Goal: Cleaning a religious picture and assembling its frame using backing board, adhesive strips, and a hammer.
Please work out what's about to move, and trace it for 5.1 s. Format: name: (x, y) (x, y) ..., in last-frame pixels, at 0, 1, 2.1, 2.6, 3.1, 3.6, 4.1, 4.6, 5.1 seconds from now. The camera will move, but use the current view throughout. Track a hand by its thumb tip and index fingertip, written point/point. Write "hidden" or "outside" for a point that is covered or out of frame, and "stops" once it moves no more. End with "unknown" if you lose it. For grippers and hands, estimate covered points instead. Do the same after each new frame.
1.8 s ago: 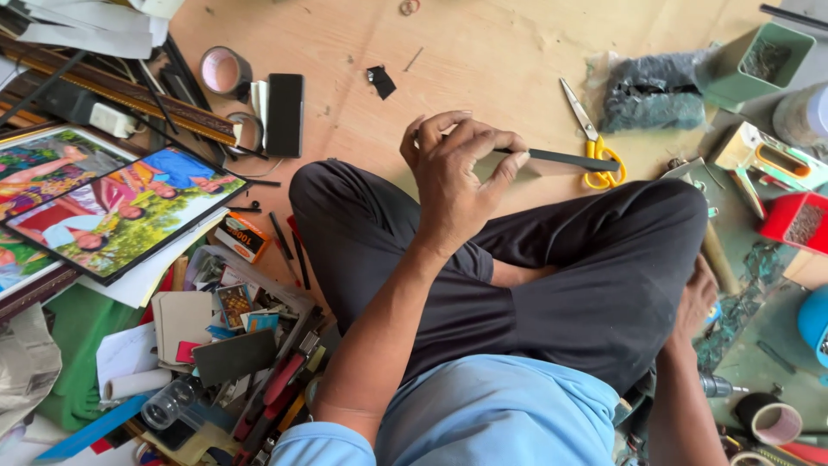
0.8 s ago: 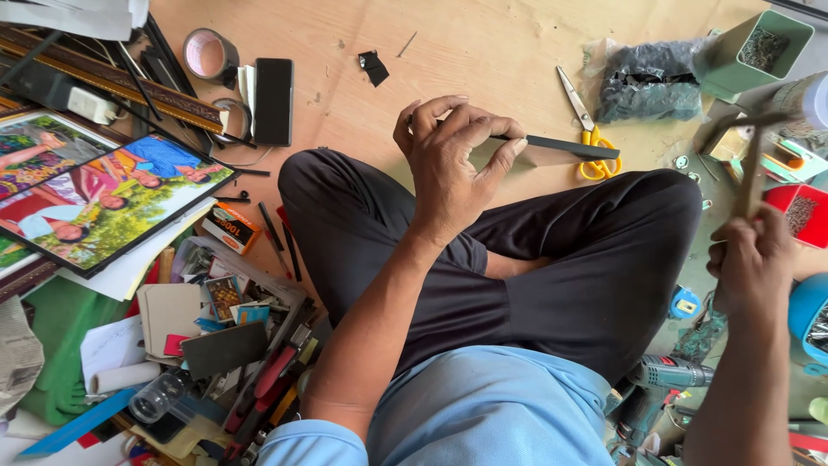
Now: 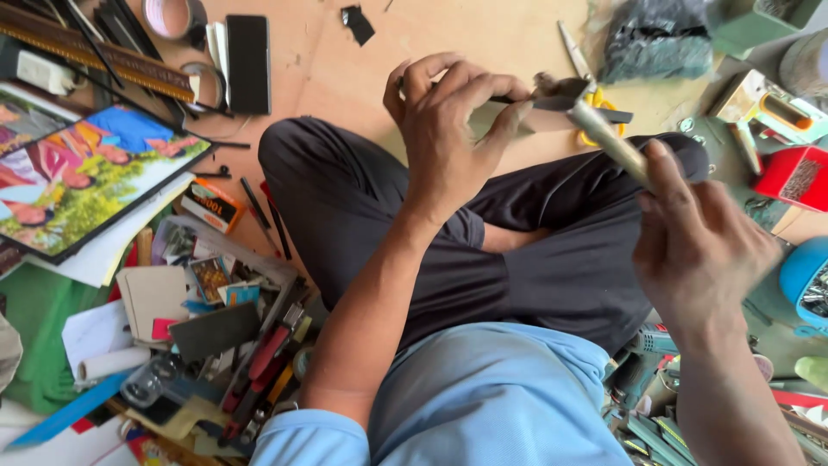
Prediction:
black-edged picture board: (524, 114) (518, 104) (506, 108) (532, 97) (509, 128) (534, 124) (478, 150) (468, 157) (498, 167)
wooden-handled hammer: (608, 136) (650, 120) hidden hidden hidden hidden hidden hidden hidden
long black edging strip: outside outside outside outside (763, 0) (671, 91) (709, 160) (711, 173) (623, 161)
left hand: (528, 102)/(519, 99) (521, 95)/(521, 78) (636, 135)/(604, 120) (646, 144)/(605, 132) (634, 156)/(600, 136) (437, 99)/(419, 93) (376, 97)/(379, 116) (362, 110)/(373, 95) (343, 116)/(364, 72)
right hand: (680, 198)/(689, 160) (671, 184)/(672, 147) unknown

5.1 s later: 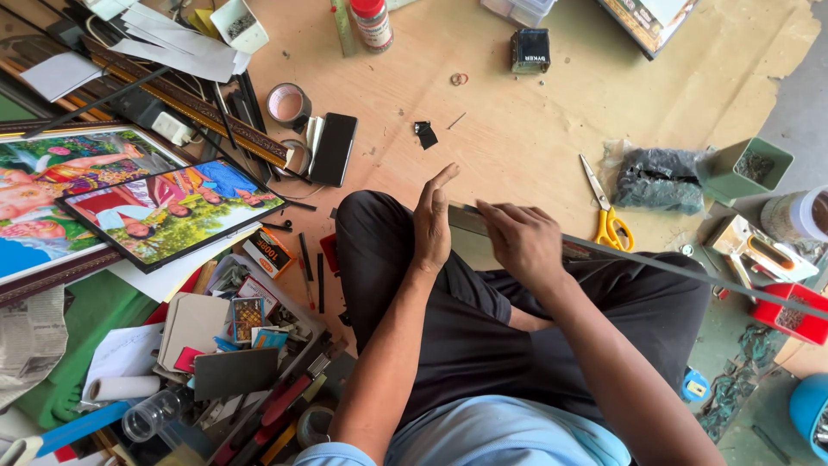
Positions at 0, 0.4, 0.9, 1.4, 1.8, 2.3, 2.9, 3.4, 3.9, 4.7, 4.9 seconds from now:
black-edged picture board: (550, 246) (542, 244) (511, 231) (524, 230) (517, 218) (516, 216) (526, 220) (503, 212) (506, 215) (514, 222) (512, 220)
long black edging strip: (647, 261) (636, 258) (629, 255) (646, 254) (651, 241) (663, 242) (673, 245) (646, 239) (716, 242) (708, 255) (702, 254)
left hand: (438, 189)/(453, 166) (456, 192)/(456, 166) (448, 186)/(441, 162) (441, 185)/(445, 194) (422, 181)/(430, 188) (421, 180)/(431, 184) (489, 193)/(470, 167) (603, 222)/(623, 205) (606, 233)/(615, 225) (613, 243)/(615, 234) (609, 243)/(613, 232)
right hand: (486, 218)/(480, 203) (464, 212)/(461, 205) (546, 236)/(530, 212) (618, 250)/(606, 229) (603, 235)/(594, 217) (601, 235)/(592, 217) (605, 236)/(595, 217) (604, 239)/(600, 232) (742, 282)/(763, 269) (608, 246)/(621, 236) (607, 249)/(616, 243)

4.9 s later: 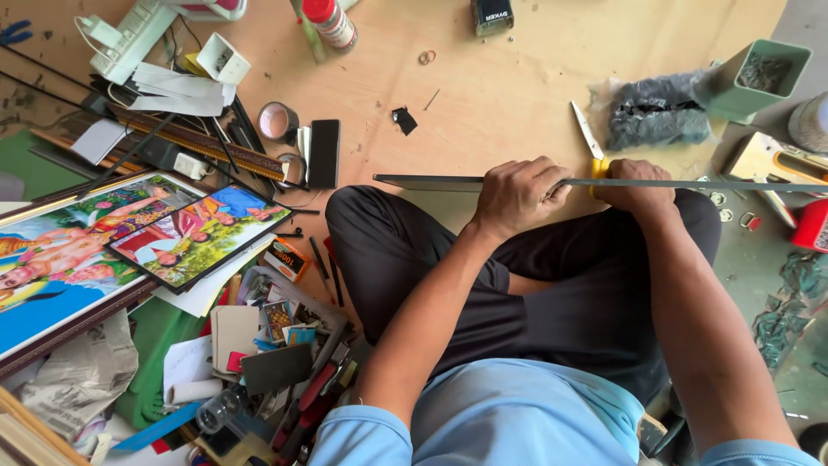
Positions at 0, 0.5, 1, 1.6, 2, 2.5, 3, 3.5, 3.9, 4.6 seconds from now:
black-edged picture board: (466, 185) (459, 179) (469, 186) (473, 185) (470, 186) (466, 184) (469, 184) (465, 184) (480, 186) (493, 184)
long black edging strip: (621, 183) (612, 175) (658, 181) (647, 182) (646, 194) (717, 99) stops
yellow-handled scissors: (598, 157) (632, 190) (609, 274) (579, 225) (575, 227) (587, 173) (588, 165) stops
left hand: (567, 187)/(566, 175) (562, 179)/(560, 168) (575, 179)/(574, 170) (581, 175)/(573, 172) (572, 175)/(570, 175) (570, 186)/(571, 176) (578, 195)/(572, 139) (567, 194)/(564, 142) (494, 194)/(477, 169) (491, 189)/(484, 170)
right hand: (599, 189)/(609, 181) (630, 202)/(619, 210) (623, 306)/(588, 304) (567, 273)/(564, 251) (569, 273)/(568, 252) (578, 207)/(597, 205) (596, 169)/(590, 163) (566, 184)/(567, 174) (563, 185)/(566, 176) (644, 195)/(644, 186)

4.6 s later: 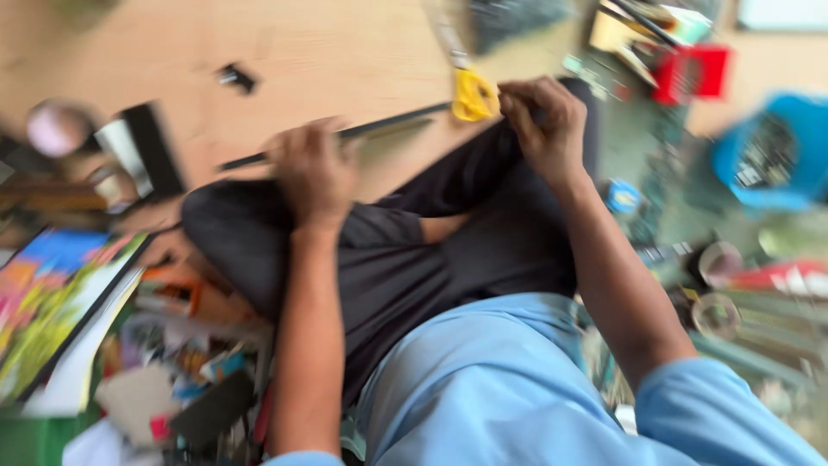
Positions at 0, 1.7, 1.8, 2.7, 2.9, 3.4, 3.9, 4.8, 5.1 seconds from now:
black-edged picture board: (356, 135) (378, 129) (378, 129) (363, 132) (356, 135) (340, 137) (338, 150) (339, 136) (340, 139)
red bin of nails: (692, 73) (765, 64) (759, 65) (739, 71) stops
left hand: (357, 141)/(338, 122) (380, 126)/(350, 127) (379, 125)/(350, 126) (364, 133)/(349, 124) (358, 135)/(340, 127) (348, 135)/(331, 126) (348, 144)/(328, 134) (349, 130)/(332, 114) (346, 127)/(339, 119)
right hand: (514, 98)/(511, 88) (776, 64)/(799, 54) unknown

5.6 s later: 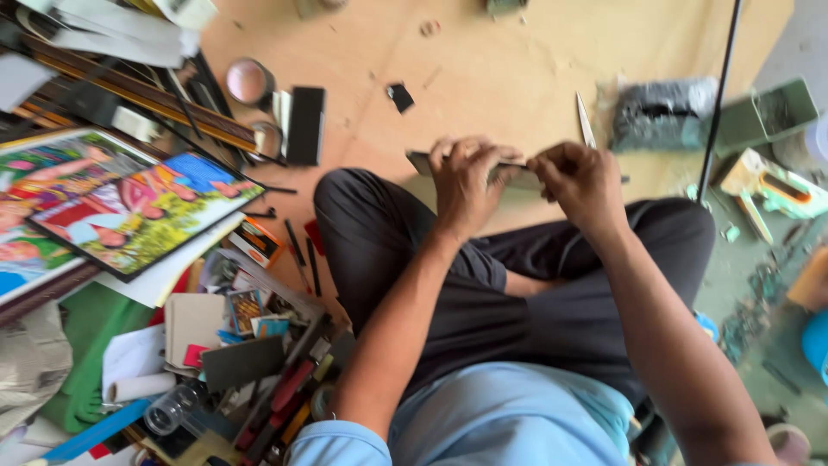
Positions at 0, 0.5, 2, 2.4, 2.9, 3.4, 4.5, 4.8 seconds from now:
wooden-handled hammer: hidden hidden hidden (791, 263) (637, 193) (582, 204) (585, 190) (583, 178)
left hand: (518, 169)/(516, 157) (525, 170)/(515, 165) (524, 175)/(517, 172) (523, 175)/(515, 172) (522, 175)/(514, 173) (522, 173)/(515, 170) (512, 171)/(514, 162) (506, 165)/(509, 154)
right hand: (533, 160)/(535, 165) (523, 166)/(531, 167) (660, 328)/(675, 321) (734, 292)/(729, 296) (640, 240)/(648, 226) (603, 239)/(609, 211) (608, 240)/(607, 207) (613, 226)/(619, 197)

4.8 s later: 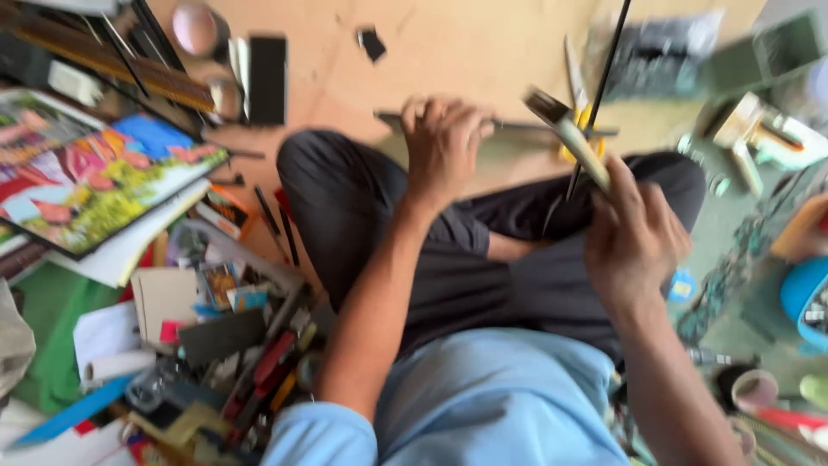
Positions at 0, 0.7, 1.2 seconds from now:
black-edged picture board: (497, 129) (464, 131) (432, 125)
long black edging strip: (604, 78) (604, 78) (639, 46)
left hand: (491, 131)/(494, 119) (556, 156)/(546, 122) (490, 108)/(477, 103)
right hand: (607, 196)/(614, 164) (681, 262)/(688, 250) (571, 170)/(564, 158)

